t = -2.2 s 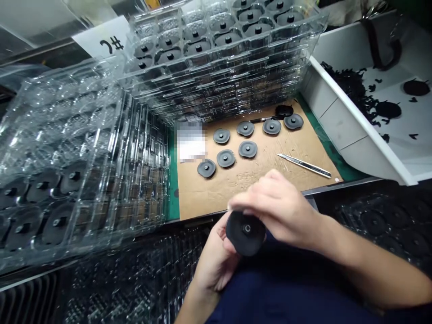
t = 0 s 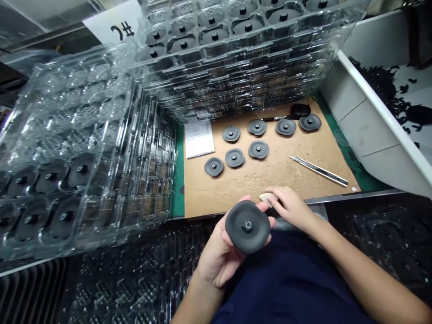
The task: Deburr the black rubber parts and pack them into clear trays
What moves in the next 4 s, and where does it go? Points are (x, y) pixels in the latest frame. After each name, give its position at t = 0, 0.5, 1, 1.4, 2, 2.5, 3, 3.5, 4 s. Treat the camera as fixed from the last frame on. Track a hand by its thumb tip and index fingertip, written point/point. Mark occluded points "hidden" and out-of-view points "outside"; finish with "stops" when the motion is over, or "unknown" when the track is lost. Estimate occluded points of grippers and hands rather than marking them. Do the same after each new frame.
black rubber disc: (248, 226) (257, 231) (250, 217) (242, 213) (244, 215) (243, 224) (240, 224) (243, 222) (239, 207)
cream wedge sponge: (267, 198) (268, 194) (270, 189) (271, 183) (262, 185) (256, 186) (260, 187) stops
silver utility knife: (320, 171) (320, 171) (320, 171) (320, 171) (320, 171) (320, 171) (316, 170) (311, 174) (279, 217)
left hand: (234, 231)/(247, 199) (256, 229)/(261, 215) (244, 222)/(249, 200) (235, 221)/(240, 191) (249, 224)/(243, 191) (229, 225)/(247, 202) (219, 222)/(246, 202) (227, 216)/(242, 194) (252, 221)/(211, 200)
right hand: (272, 193)/(265, 191) (263, 223)/(244, 222) (262, 199)/(245, 198) (270, 193)/(259, 182) (266, 230)/(246, 220) (262, 184)/(253, 178) (305, 170)/(308, 163) (306, 175)/(306, 171) (283, 225)/(271, 210)

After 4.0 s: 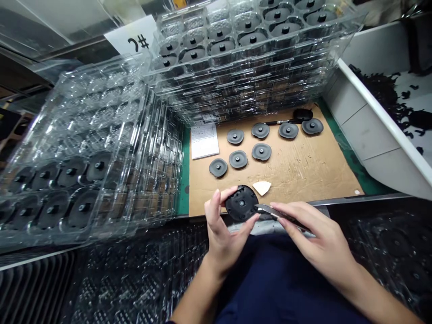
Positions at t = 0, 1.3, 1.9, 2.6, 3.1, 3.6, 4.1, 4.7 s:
black rubber disc: (242, 203) (237, 203) (238, 204) (237, 204) (244, 207) (266, 219) (272, 235) (276, 239)
silver utility knife: (280, 214) (276, 213) (276, 213) (267, 226) (308, 174) (308, 170) stops
left hand: (254, 218)/(216, 195) (250, 214)/(216, 193) (252, 216)/(216, 193) (250, 216)/(216, 194) (256, 220)/(219, 184) (275, 236)/(250, 182) (287, 257)/(270, 192) (288, 264)/(272, 196)
right hand: (284, 222)/(273, 207) (282, 222)/(269, 206) (284, 222)/(271, 205) (281, 232)/(264, 216) (296, 173)/(291, 168) (286, 220)/(271, 196) (288, 242)/(268, 221) (290, 236)/(283, 226)

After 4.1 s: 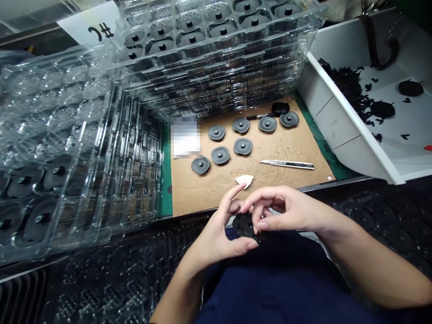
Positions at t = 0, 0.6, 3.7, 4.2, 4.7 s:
black rubber disc: hidden hidden (353, 95) (341, 84) (318, 75)
right hand: (259, 231)/(242, 214) (262, 226)/(258, 216) (346, 97)/(346, 90) (330, 82)/(330, 82) (334, 70)/(327, 73)

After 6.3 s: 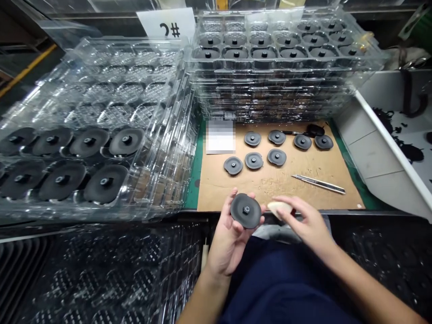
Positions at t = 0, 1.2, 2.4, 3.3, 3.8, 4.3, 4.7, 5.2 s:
black rubber disc: (246, 211) (286, 216) (291, 209) (280, 211) (277, 207) (274, 203) (272, 195) (267, 191)
cream wedge sponge: (279, 210) (271, 194) (309, 202) (286, 193) (265, 207) (282, 176) (293, 178) (265, 195)
left hand: (243, 222)/(238, 192) (290, 214)/(281, 193) (293, 208)/(277, 187) (271, 210)/(275, 190) unknown
right hand: (277, 210)/(270, 200) (297, 198)/(280, 193) (321, 207)/(305, 199) (291, 192)/(283, 189) (291, 205)/(271, 205) (294, 183)/(281, 181) (294, 183)/(285, 173) (287, 206)/(271, 194)

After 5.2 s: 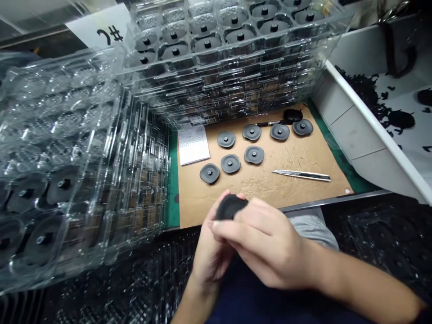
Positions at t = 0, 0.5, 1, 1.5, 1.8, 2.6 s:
black rubber disc: (231, 211) (236, 222) (234, 223) (232, 233) (226, 226) (227, 220)
cream wedge sponge: (217, 226) (237, 187) (261, 188) stops
silver utility knife: (302, 175) (302, 175) (302, 175) (302, 175) (302, 175) (291, 196)
left hand: (237, 217)/(230, 191) (218, 226)/(233, 196) (212, 224)/(234, 200) (213, 241)/(233, 207) (219, 233)/(211, 202) (246, 228)/(191, 210)
right hand: (240, 237)/(220, 226) (251, 187)/(236, 186) (278, 187)/(268, 182) (260, 195)/(254, 182) (279, 184)/(276, 173) (289, 199)/(282, 187)

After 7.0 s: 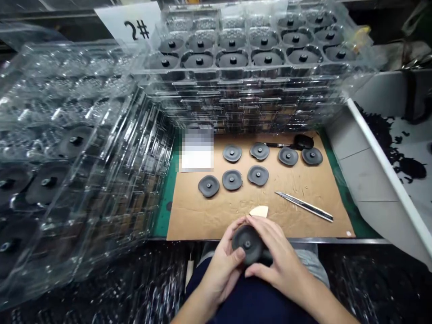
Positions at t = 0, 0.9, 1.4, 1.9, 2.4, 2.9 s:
black rubber disc: (248, 245) (233, 244) (245, 268) (245, 266) (250, 260) (260, 301)
cream wedge sponge: (259, 212) (273, 238) (277, 251) (281, 268) (270, 269) (255, 270)
left hand: (242, 247)/(243, 221) (216, 238)/(229, 216) (235, 266)/(239, 234) (237, 280)/(239, 234) (259, 297)/(250, 246) outside/(262, 271)
right hand: (249, 269)/(252, 218) (273, 241)/(268, 227) (255, 261)/(242, 246) (282, 270)/(272, 250) outside/(243, 309) (264, 291)/(242, 281)

